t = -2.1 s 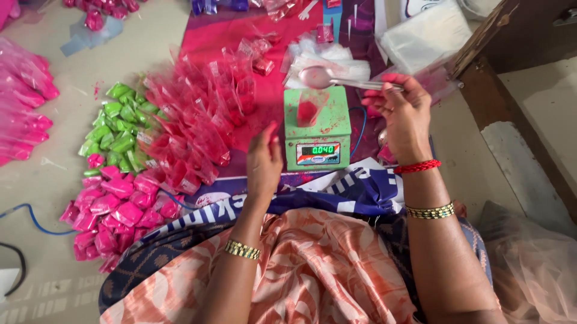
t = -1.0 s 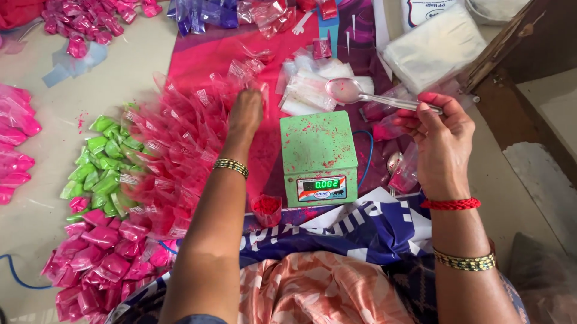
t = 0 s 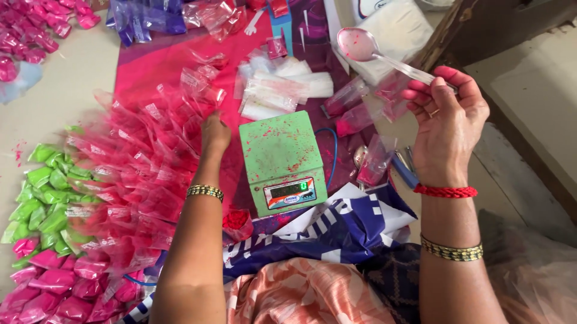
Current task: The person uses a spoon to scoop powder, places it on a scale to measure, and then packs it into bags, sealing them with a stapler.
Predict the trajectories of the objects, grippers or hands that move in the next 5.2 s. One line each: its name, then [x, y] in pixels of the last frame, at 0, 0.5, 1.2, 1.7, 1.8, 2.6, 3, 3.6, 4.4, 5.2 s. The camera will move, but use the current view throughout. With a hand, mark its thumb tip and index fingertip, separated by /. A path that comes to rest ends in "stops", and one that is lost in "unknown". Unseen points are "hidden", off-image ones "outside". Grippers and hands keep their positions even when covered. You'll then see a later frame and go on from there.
metal spoon: [388, 60] [401, 62] [343, 126] [355, 151] [352, 151] [354, 164] [355, 172] stops
bunch of open red powder bags: [140, 171] [140, 171] [140, 171] [140, 171] [140, 171] [140, 171] [140, 171] [155, 169] [147, 176] [145, 174]
clear bag of red powder: [211, 101] [199, 93] stops
left hand: [221, 120]/[224, 111] [278, 137]/[282, 123] [183, 276]/[191, 266] [182, 255]/[186, 245] [181, 254]/[186, 244] [190, 251]/[183, 232] [231, 210]/[231, 200] [239, 211]/[231, 198] [226, 206]/[214, 189] [220, 192]/[210, 180]
right hand: [440, 79]/[439, 72] [461, 82]/[458, 73] [380, 140]/[376, 133] [361, 153]/[359, 147] [359, 151]/[357, 148] [328, 172]/[329, 165] [215, 175]/[224, 142] [216, 145]/[226, 105] [208, 145]/[213, 104] [192, 153]/[196, 110]

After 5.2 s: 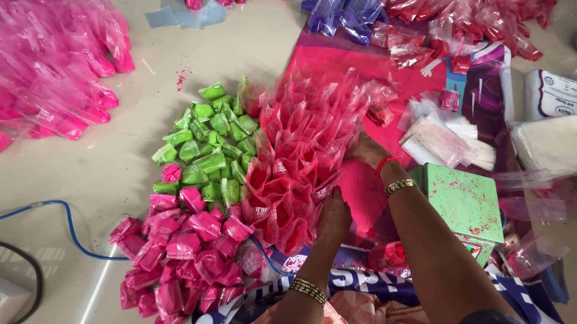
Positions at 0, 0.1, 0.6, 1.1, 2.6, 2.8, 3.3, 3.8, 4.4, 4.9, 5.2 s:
bunch of open red powder bags: [298, 157] [298, 153] [295, 149] [295, 147] [287, 161] [290, 161] [295, 156] [298, 149] [298, 128] [297, 110] [295, 104]
left hand: [347, 205]/[338, 188] [346, 200]/[337, 182] [344, 199]/[339, 187] [347, 195]/[336, 178] [241, 186]/[243, 196] [245, 178]/[241, 190] [251, 178]/[246, 183] [249, 175]/[241, 179] [258, 157]/[252, 158] [255, 150]/[256, 147] [254, 148]/[257, 145]
right hand: [338, 158]/[353, 122] [337, 151]/[352, 113] [350, 142]/[360, 116] [343, 126]/[354, 95] [280, 259]/[316, 221] [273, 261]/[307, 224] [286, 234]/[329, 208] [289, 230]/[335, 200] [320, 184]/[339, 159] [317, 162]/[335, 138] [319, 161]/[338, 134]

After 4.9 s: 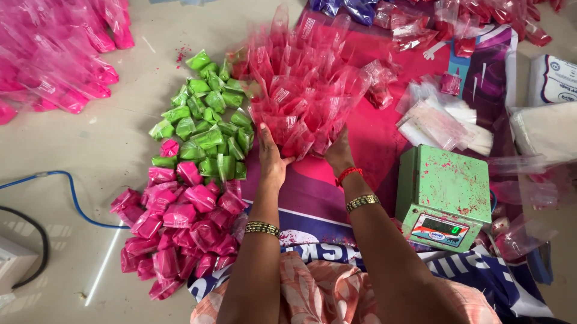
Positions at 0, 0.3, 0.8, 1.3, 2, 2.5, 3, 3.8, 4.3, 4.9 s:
clear bag of red powder: [380, 92] [380, 92] [380, 92] [380, 92] [380, 92] [389, 79] [368, 175] stops
clear bag of red powder: [377, 75] [377, 75] [377, 75] [377, 75] [377, 75] [377, 75] [377, 75] [374, 126] [354, 161] [354, 161]
left hand: [260, 127]/[261, 126] [259, 126]/[262, 124] [260, 128]/[261, 125] [297, 152]/[320, 162] [298, 150]/[324, 153] [300, 151]/[316, 156] [299, 152]/[319, 157] [327, 157]/[329, 160] [339, 173]/[327, 164] [335, 176]/[332, 162]
right hand: [321, 142]/[339, 118] [322, 141]/[342, 115] [347, 143]/[362, 109] [345, 113]/[352, 89] [359, 98]/[363, 77] [376, 98]/[402, 83] [371, 136]/[375, 138] [374, 144]/[367, 142] [386, 95]/[383, 91] [397, 57]/[402, 49]

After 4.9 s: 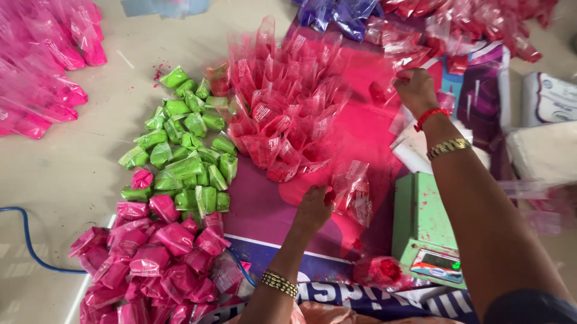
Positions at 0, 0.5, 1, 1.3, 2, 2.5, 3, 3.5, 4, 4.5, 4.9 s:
clear bag of red powder: [386, 88] [374, 183] [353, 231] [338, 238] [342, 258] [357, 255] [340, 255] [406, 214] [469, 202] [483, 219] [483, 219]
left hand: [332, 202]/[329, 188] [327, 199]/[317, 187] [304, 216]/[302, 210] [302, 214]/[323, 209] [309, 222]/[326, 212] [281, 213]/[298, 206] [279, 213]/[292, 209] [283, 214]/[296, 213] [286, 214]/[298, 212] [296, 214]/[308, 216] [304, 215]/[312, 218]
right hand: [394, 82]/[399, 75] [404, 178]/[398, 167] [362, 219]/[351, 210] [375, 231]/[367, 218] [363, 251]/[358, 238] [358, 242]/[350, 236] [346, 239]/[349, 228] [428, 200]/[428, 192] [488, 187]/[487, 186] [363, 164]/[367, 150] [362, 168]/[369, 151]

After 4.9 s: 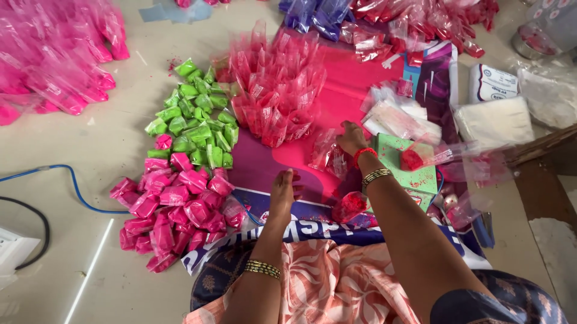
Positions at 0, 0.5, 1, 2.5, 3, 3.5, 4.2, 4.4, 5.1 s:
clear bag of red powder: [335, 160] [335, 160] [335, 160] [335, 160] [335, 160] [335, 160] [335, 160] [335, 160] [347, 153]
clear bag of red powder: [322, 150] [330, 146] [316, 184] [320, 189] [347, 168] [320, 185] [319, 162] [328, 155] [329, 163]
left hand: [288, 168]/[296, 173] [287, 170]/[295, 173] [296, 166]/[310, 166] [296, 176]/[309, 179] [284, 167]/[294, 173] [272, 164]/[282, 169] [277, 163]/[286, 170] [279, 162]/[287, 169] [295, 167]/[297, 172]
right hand: [336, 137]/[342, 123] [333, 137]/[333, 132] [331, 203]/[328, 188] [333, 197]/[341, 183] [343, 164]/[338, 166] [321, 178]/[317, 174] [322, 154]/[319, 152] [329, 145]/[328, 143] [352, 147]/[349, 142]

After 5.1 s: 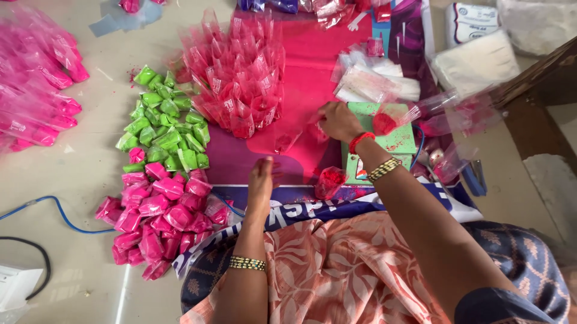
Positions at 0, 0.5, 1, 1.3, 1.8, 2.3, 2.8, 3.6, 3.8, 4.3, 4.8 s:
clear bag of red powder: [317, 129] [293, 171] [294, 177] [295, 178] [287, 184] [285, 178] [289, 167] [291, 175] [291, 170] [292, 165] [292, 165]
left hand: [264, 156]/[271, 160] [297, 166]/[289, 155] [294, 173]/[290, 173] [290, 169]/[285, 170] [274, 162]/[277, 161] [242, 159]/[254, 157] [242, 160]/[254, 157] [248, 159]/[258, 158] [250, 159]/[261, 159] [258, 158]/[269, 161] [274, 169]/[265, 161]
right hand: [320, 122]/[317, 116] [297, 160]/[296, 160] [300, 165]/[299, 160] [306, 163]/[305, 157] [294, 170]/[293, 169] [286, 176]/[287, 170] [298, 160]/[294, 161] [302, 174]/[295, 168] [298, 169]/[291, 165] [334, 181]/[328, 175] [446, 161]/[446, 156]

